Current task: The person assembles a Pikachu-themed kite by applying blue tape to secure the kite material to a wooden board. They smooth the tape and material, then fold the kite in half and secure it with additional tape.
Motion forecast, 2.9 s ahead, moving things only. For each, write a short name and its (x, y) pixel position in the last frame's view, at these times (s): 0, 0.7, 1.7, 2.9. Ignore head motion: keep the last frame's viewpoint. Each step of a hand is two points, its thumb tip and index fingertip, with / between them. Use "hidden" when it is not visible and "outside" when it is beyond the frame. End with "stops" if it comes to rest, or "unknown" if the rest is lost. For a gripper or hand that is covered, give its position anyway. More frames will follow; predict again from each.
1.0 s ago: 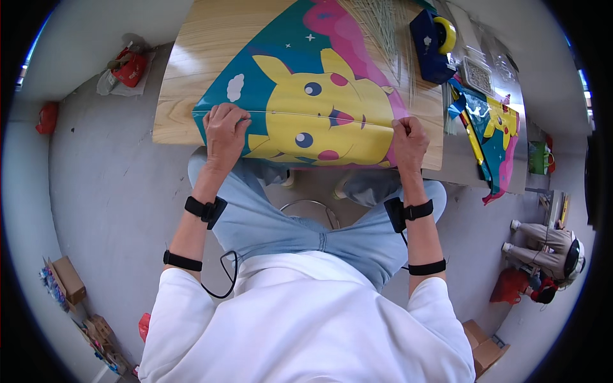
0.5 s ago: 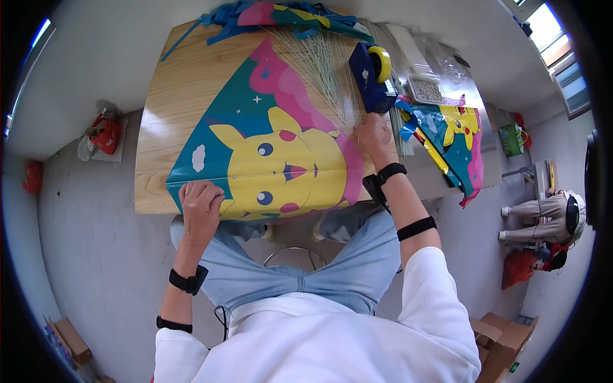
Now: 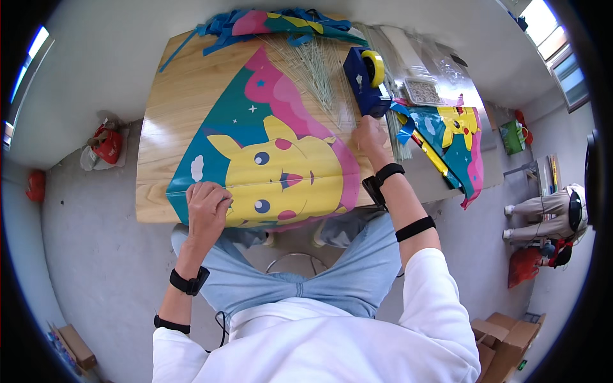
thin pale kite rod: hidden hidden (358, 103) (313, 121)
left hand: (228, 200)/(227, 200) (289, 176)/(289, 174) (295, 173)/(294, 169) (348, 196)/(347, 196)
right hand: (356, 131)/(362, 127) (371, 133)/(371, 135) (369, 138)/(368, 139) (353, 216)/(351, 215)

